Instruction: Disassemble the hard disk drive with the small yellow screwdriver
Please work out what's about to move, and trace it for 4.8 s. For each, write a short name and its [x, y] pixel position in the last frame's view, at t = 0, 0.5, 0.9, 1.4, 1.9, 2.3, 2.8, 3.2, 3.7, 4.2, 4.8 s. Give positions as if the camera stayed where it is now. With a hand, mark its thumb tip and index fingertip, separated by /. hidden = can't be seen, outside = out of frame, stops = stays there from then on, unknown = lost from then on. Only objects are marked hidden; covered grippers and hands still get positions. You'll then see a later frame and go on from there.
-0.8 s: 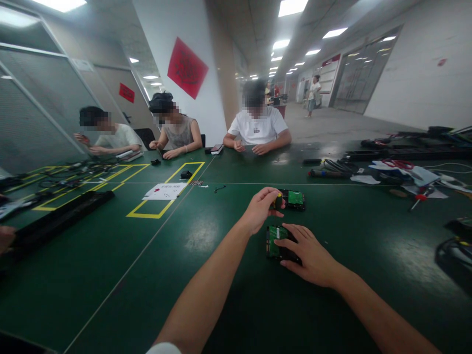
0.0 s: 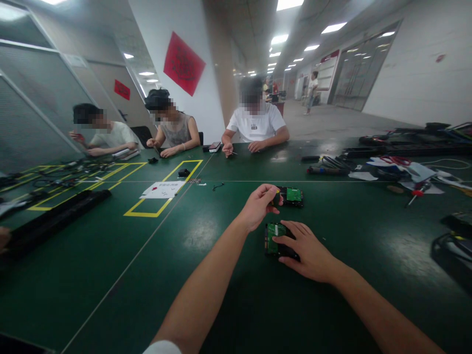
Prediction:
left hand: [278, 187]/[279, 191] [281, 190]/[281, 193] [276, 191]/[282, 194] [278, 190]/[279, 192] [275, 190]/[281, 196] [281, 188]/[282, 193] [280, 193]/[277, 195] [274, 189]/[280, 193] [277, 189]/[278, 191] [280, 193]/[286, 198] [281, 190]/[280, 193]

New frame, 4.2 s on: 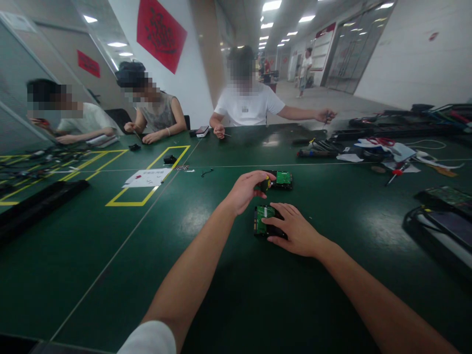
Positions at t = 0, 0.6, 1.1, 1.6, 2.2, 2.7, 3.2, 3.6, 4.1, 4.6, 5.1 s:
left hand: [269, 174]/[275, 179] [270, 171]/[270, 174] [267, 173]/[268, 175] [284, 177]/[282, 185] [278, 174]/[274, 177] [272, 174]/[276, 174] [280, 173]/[276, 176] [277, 175]/[280, 171] [277, 173]/[277, 174] stops

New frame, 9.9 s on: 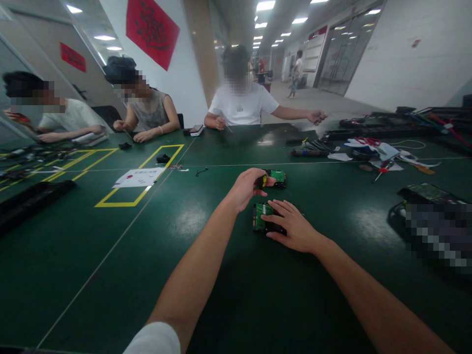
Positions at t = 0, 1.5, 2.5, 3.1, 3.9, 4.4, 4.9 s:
small yellow and black screwdriver: [262, 182] [261, 182] [261, 182] [261, 180] [255, 173] stops
left hand: [266, 171]/[268, 174] [265, 171]/[271, 176] [263, 170]/[268, 174] [269, 169]/[269, 175] [261, 161]/[262, 166] stops
right hand: [269, 233]/[262, 217] [269, 234]/[262, 217] [269, 235]/[262, 217] [270, 234]/[262, 217] [284, 214]/[280, 203] [305, 214]/[303, 215] [306, 211]/[306, 213]

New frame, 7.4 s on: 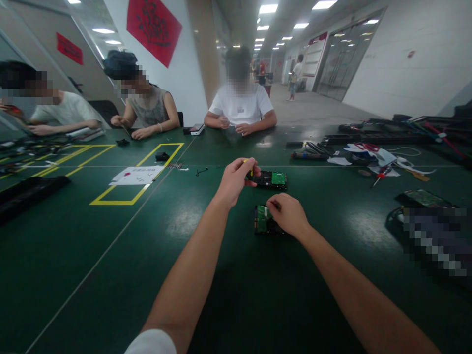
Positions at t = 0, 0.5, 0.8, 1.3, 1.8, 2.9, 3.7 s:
small yellow and black screwdriver: [250, 171] [256, 173] [270, 176] [293, 190] [307, 205] [294, 210] [273, 180]
black hard disk drive with green circuit board: [274, 220] [277, 222] [277, 230] [282, 240] [282, 235] [254, 223] [253, 221]
left hand: [256, 159]/[257, 164] [263, 162]/[263, 167] [279, 166]/[277, 170] [308, 192]/[307, 188] [290, 244]/[267, 204] [272, 239]/[248, 205] [256, 240]/[258, 216]
right hand: [270, 202]/[269, 205] [279, 202]/[279, 209] [285, 211]/[283, 215] [288, 212]/[297, 190] [302, 207]/[301, 213] [283, 213]/[284, 203] [271, 186]/[269, 170]

